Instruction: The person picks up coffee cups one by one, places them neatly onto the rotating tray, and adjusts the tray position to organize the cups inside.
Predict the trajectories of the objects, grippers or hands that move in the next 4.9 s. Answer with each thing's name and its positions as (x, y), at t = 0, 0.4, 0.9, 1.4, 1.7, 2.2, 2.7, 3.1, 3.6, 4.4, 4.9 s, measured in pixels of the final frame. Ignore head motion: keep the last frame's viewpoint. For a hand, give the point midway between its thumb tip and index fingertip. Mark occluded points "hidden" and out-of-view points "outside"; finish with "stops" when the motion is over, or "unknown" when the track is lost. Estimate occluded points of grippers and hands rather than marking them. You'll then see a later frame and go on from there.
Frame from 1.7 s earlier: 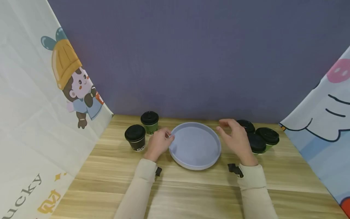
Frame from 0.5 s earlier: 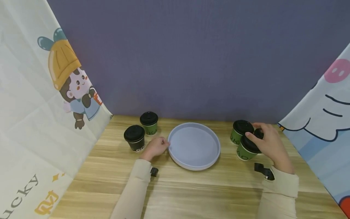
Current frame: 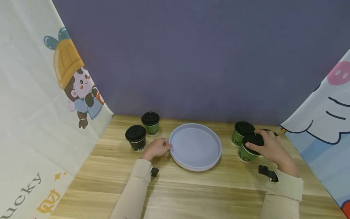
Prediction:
green coffee cup with black lid: (250, 148) (249, 149) (250, 148) (250, 148) (249, 149) (249, 145) (243, 142) (234, 141) (230, 138) (216, 137) (207, 138)
right hand: (254, 137) (254, 142) (255, 143) (256, 143) (255, 143) (253, 139) (247, 135) (239, 134) (235, 131) (220, 130) (212, 132)

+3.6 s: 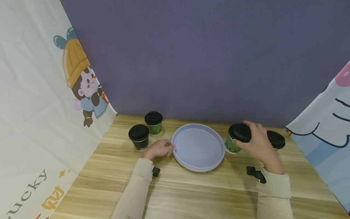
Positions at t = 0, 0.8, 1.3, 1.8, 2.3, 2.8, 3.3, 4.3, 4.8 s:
green coffee cup with black lid: (237, 138) (223, 137) (215, 138) (207, 140) (199, 141) (193, 142) (191, 142) (188, 141) (188, 141)
right hand: (241, 131) (226, 131) (218, 133) (209, 135) (201, 137) (195, 139) (192, 140) stops

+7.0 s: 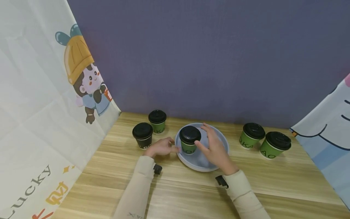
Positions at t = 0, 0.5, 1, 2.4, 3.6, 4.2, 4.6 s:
right hand: (200, 134) (225, 127) (260, 129) (282, 141) (285, 142) (286, 137) (282, 132)

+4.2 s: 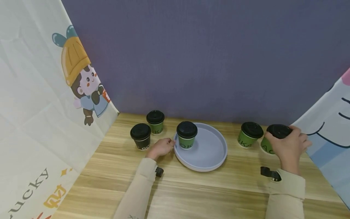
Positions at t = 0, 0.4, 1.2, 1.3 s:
green coffee cup with black lid: (275, 139) (271, 136) (253, 135) (250, 135)
left hand: (176, 144) (177, 148) (177, 153) (177, 152)
right hand: (284, 131) (281, 126) (260, 126) (257, 125)

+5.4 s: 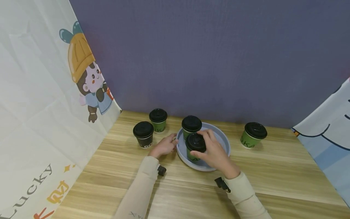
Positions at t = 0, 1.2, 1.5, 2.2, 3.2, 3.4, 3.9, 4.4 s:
green coffee cup with black lid: (191, 129) (191, 129) (191, 129) (191, 129) (195, 125) stops
green coffee cup with black lid: (195, 147) (194, 146) (194, 146) (194, 146) (191, 142) stops
left hand: (180, 138) (179, 137) (179, 137) (183, 145) (180, 140) stops
right hand: (195, 143) (213, 131) (226, 128) (253, 130) (253, 133) (253, 133) (254, 133) (255, 128)

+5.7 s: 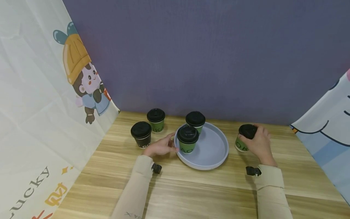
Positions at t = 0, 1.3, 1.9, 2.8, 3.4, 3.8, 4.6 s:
green coffee cup with black lid: (188, 139) (188, 136) (187, 134) stops
green coffee cup with black lid: (246, 137) (241, 130) (232, 132) (215, 138) (207, 143) (204, 145) (200, 146)
right hand: (250, 129) (246, 122) (234, 125) (216, 133) (206, 138) (203, 140) (199, 143)

